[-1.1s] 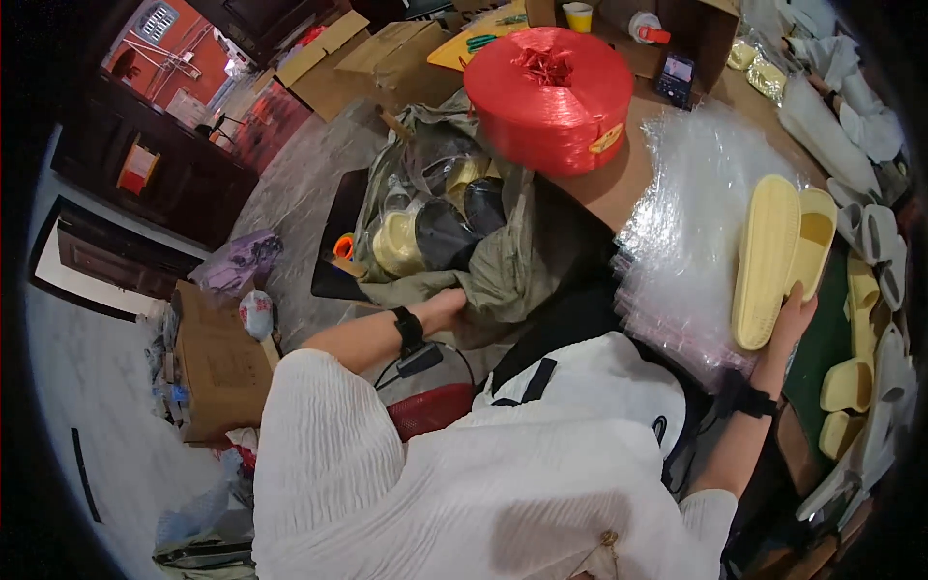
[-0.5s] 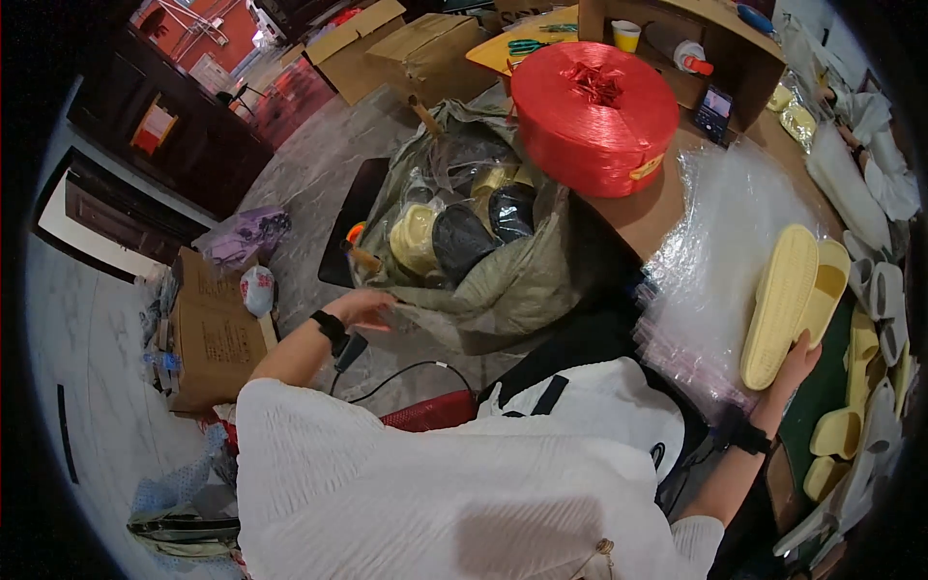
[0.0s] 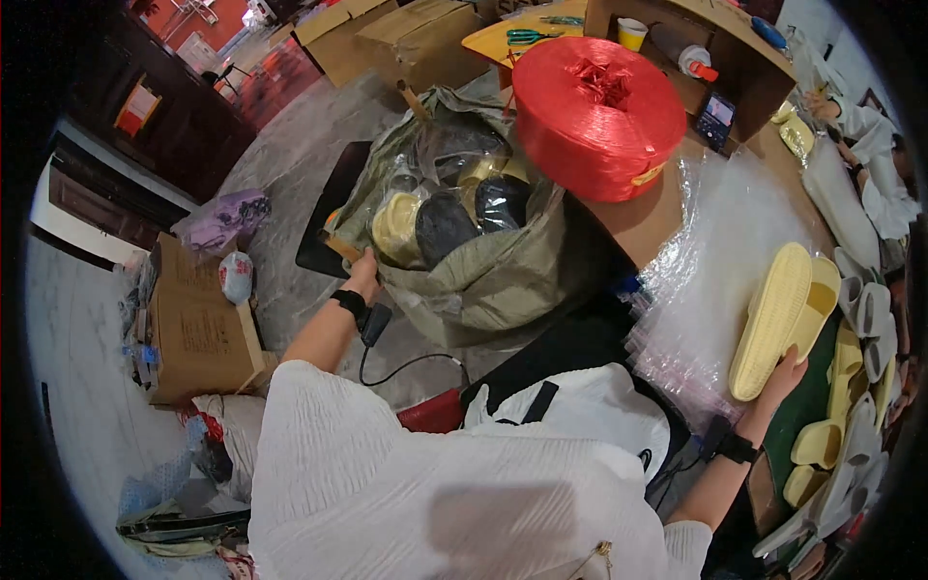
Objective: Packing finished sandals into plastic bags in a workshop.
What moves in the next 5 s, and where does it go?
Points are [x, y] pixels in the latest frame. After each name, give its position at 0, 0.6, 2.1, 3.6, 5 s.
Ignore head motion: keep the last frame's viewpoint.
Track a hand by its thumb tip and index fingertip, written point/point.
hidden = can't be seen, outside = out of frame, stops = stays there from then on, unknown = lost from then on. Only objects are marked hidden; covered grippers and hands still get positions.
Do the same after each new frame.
yellow slide sandal: [770, 319] [768, 323] [755, 280] [753, 247] [718, 279]
yellow slide sandal: [815, 304] [815, 308] [817, 304] [762, 332] [748, 327]
green woven sack of bagged sandals: [455, 220] [450, 220] [537, 226] stops
left hand: [365, 244]/[375, 256] [372, 272]/[378, 265] [754, 348]/[749, 260] [740, 303]/[740, 286] [703, 287]/[707, 272]
right hand: [796, 344]/[796, 337] [794, 344]/[795, 337] [794, 376]/[803, 357] [684, 341]/[725, 317] [734, 285]/[731, 310]

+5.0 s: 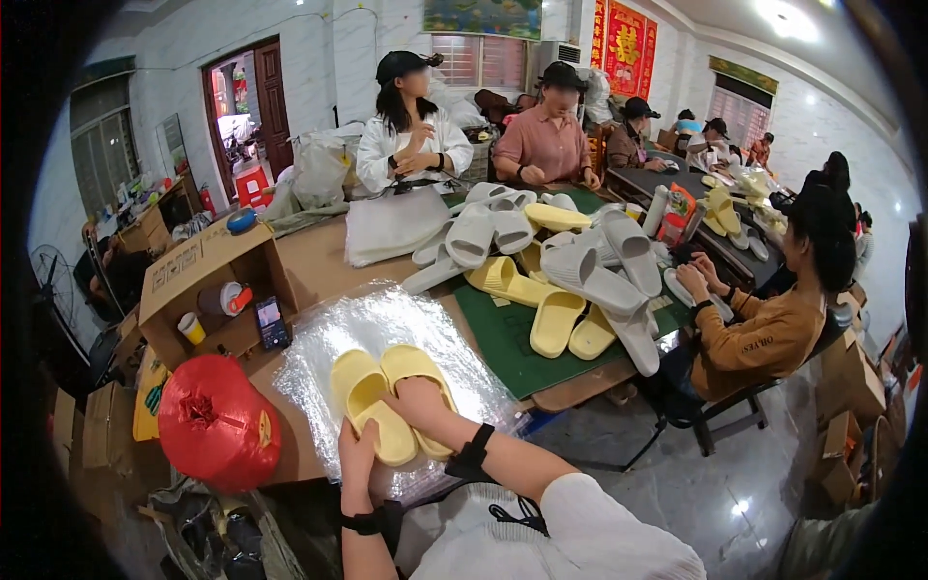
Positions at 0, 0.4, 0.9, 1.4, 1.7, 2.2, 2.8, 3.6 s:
yellow slide sandal: [371, 406] [372, 407] [386, 402] [557, 396] [541, 415] [467, 468] [463, 462] [357, 373]
yellow slide sandal: [420, 391] [421, 393] [433, 392] [569, 347] [551, 356] [508, 421] [502, 424] [406, 356]
left hand: [371, 422]/[364, 411] [372, 426]/[365, 409] [366, 424]/[369, 417] [431, 463]/[412, 425] [420, 447]/[413, 430] [400, 405]/[400, 401] [423, 414]/[426, 398] [394, 429]/[400, 407]
right hand: [378, 397]/[402, 401] [383, 400]/[405, 397] [404, 386]/[422, 395] [568, 379]/[563, 376] [558, 402]/[553, 397] [500, 454]/[499, 442] [478, 446]/[497, 442] [390, 382]/[402, 352]

